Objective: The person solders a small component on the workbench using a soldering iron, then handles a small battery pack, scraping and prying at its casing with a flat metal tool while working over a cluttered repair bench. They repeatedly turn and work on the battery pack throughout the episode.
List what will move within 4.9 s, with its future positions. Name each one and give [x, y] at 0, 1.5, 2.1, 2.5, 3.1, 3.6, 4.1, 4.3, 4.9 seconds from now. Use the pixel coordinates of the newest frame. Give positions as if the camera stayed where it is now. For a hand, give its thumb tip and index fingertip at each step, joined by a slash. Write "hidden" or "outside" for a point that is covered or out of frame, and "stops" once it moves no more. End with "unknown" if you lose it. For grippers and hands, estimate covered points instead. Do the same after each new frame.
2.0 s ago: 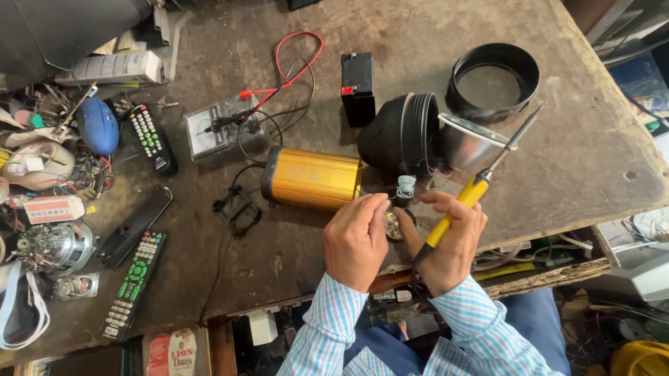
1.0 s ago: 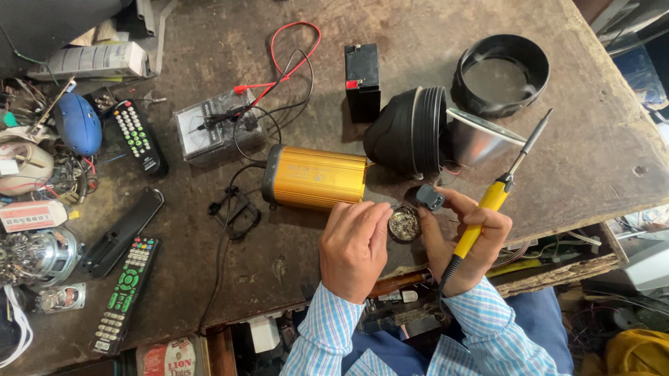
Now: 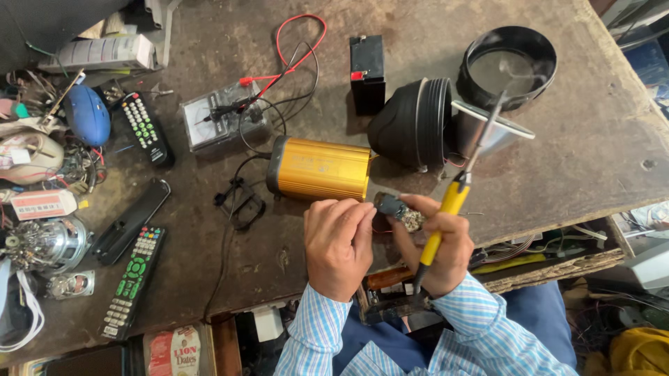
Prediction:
yellow soldering iron: [456, 194] [549, 285] [508, 293] [504, 286] [504, 287] [502, 288] [505, 286] [511, 284] [551, 284]
small gray battery pack: [390, 206] [409, 198] stops
left hand: [372, 211]/[366, 203] [408, 213]/[405, 205] [407, 208]/[404, 202] [406, 208]/[404, 202] [406, 209]/[404, 203] [406, 209]/[403, 203] [407, 209]/[402, 203] [407, 210]/[402, 204] [394, 222]/[388, 210]
right hand: [393, 221]/[431, 221] [560, 300]/[568, 274] [513, 299]/[520, 280] [506, 291]/[513, 272] [509, 293]/[515, 271] [511, 293]/[511, 275] [518, 296]/[518, 278] [525, 295]/[525, 277] [568, 292]/[567, 281]

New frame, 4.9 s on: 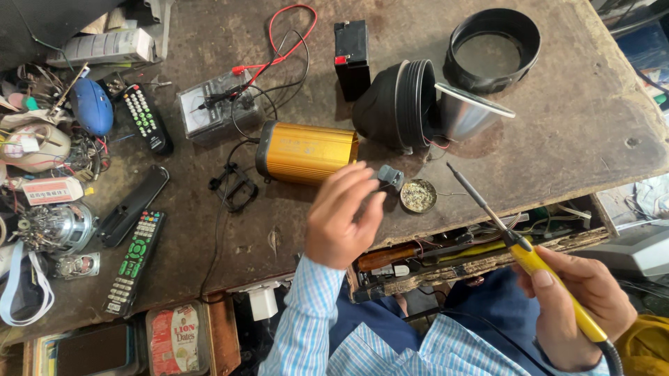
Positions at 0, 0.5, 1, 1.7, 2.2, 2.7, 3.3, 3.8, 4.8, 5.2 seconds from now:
yellow soldering iron: [529, 259] [530, 262] [532, 263] [528, 268] [524, 268] [517, 262] [489, 254] [486, 249] [493, 243] [497, 244]
left hand: [375, 200]/[369, 187] [381, 205]/[378, 198] [376, 212]/[378, 201] [390, 173]/[384, 165] [393, 174]/[389, 168] [393, 180]/[391, 173] stops
right hand: [544, 265]/[545, 256] [546, 269]/[545, 261] [547, 271]/[548, 263] [539, 275]/[542, 262] [535, 270]/[537, 259] [528, 268]/[531, 252] [491, 259]/[495, 236] [486, 262]/[489, 237] [494, 255]/[493, 231] [502, 251]/[500, 229]

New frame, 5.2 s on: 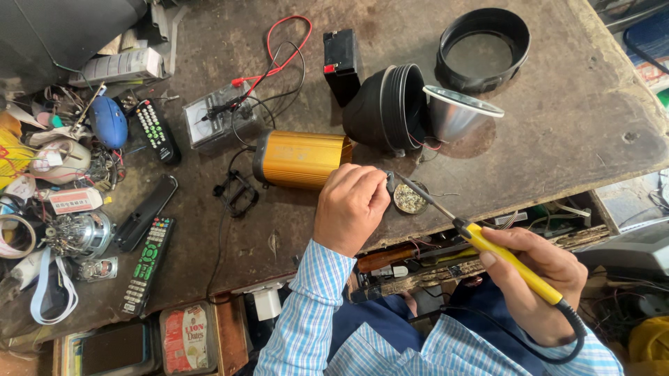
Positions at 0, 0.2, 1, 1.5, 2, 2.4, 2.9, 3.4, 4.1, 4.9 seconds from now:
yellow soldering iron: [485, 243] [481, 242] [483, 236] [484, 237] [554, 205] [628, 256] [514, 283] hidden hidden hidden
small round flux tin: [411, 197] [411, 197] [411, 197] [411, 197] [411, 197] [411, 197] [411, 197] [411, 197] [410, 197] [182, 296]
short piece of solder wire: [445, 194] [445, 194] [445, 194] [445, 194] [445, 194] [445, 194] [445, 194] [445, 194] [445, 194] [459, 185]
left hand: [384, 181]/[380, 177] [384, 181]/[380, 177] [385, 181]/[380, 175] [385, 181]/[381, 175] [383, 181]/[381, 176] [383, 181]/[381, 177] [383, 181]/[380, 177] [378, 212]/[366, 205] [433, 206]/[389, 198] [197, 297]/[176, 304]
right hand: [490, 251]/[488, 229] [485, 250]/[483, 228] [490, 243]/[486, 221] [490, 244]/[486, 224] [559, 250]/[568, 207] [632, 313]/[659, 272] [501, 297]/[498, 279] [443, 253]/[446, 246] [432, 273]/[434, 265] [458, 183]/[459, 189]

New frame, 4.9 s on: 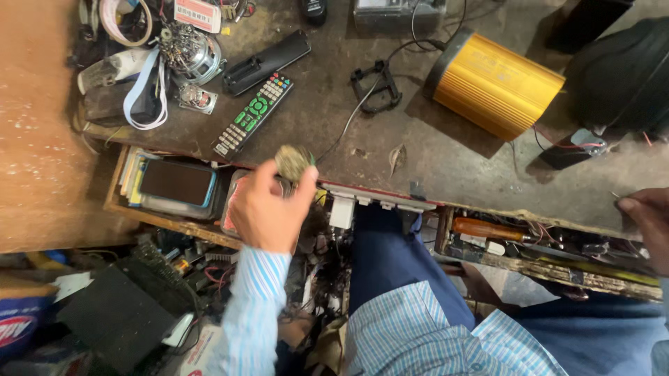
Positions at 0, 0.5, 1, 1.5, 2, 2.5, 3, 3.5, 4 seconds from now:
small round flux tin: [293, 164] [301, 102] stops
black threaded lamp housing: [625, 78] [625, 78] [625, 78] [625, 78] [625, 78] [659, 72] [649, 67] [662, 61] [668, 61]
short piece of solder wire: [617, 195] [468, 154] [322, 114] hidden hidden hidden hidden hidden hidden
left hand: [312, 172]/[285, 168] [305, 113]/[277, 111] [277, 115]/[273, 123] [279, 116]/[275, 126] [372, 98]/[361, 98] [654, 125]/outside [663, 114]/outside outside outside
right hand: [611, 193]/[604, 200] [621, 217]/[622, 218] [331, 113]/[331, 108] [391, 186]/[402, 177] outside [596, 170]/[592, 149] [588, 160]/[581, 140] [585, 156]/[582, 132] [580, 160]/[584, 131]

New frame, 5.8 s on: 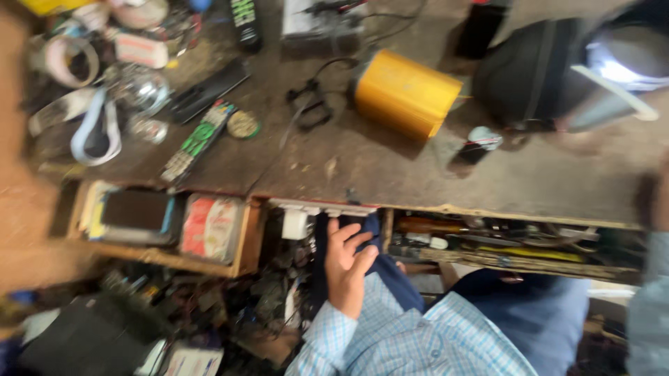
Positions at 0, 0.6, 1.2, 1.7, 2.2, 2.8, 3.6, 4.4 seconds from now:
silver cone lamp reflector: [604, 101] [604, 101] [604, 101] [604, 101] [601, 102] [596, 119] [591, 120] [609, 102]
left hand: [370, 251]/[356, 227] [373, 244]/[355, 219] [370, 242]/[355, 216] [360, 241]/[348, 219] [362, 242]/[349, 219] [347, 238]/[343, 217] [316, 224]/[333, 208] [418, 204]/[409, 190]

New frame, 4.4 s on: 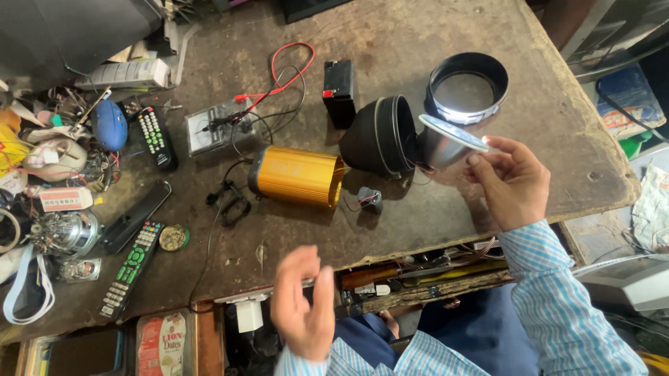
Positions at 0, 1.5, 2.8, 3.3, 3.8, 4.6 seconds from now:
black rectangular battery with red terminal: [339, 92] [339, 92] [339, 92] [344, 90] [344, 142] [345, 245]
black threaded lamp housing: [379, 137] [395, 134] [379, 149] stops
left hand: [328, 271]/[316, 261] [414, 161]/[387, 93] [348, 92]/[328, 46] [344, 114]/[345, 58] unknown
right hand: [475, 160]/[484, 143] [395, 183]/[410, 178] [494, 165]/[503, 173] [493, 164]/[503, 168] [497, 166]/[505, 174] [508, 175]/[513, 180]

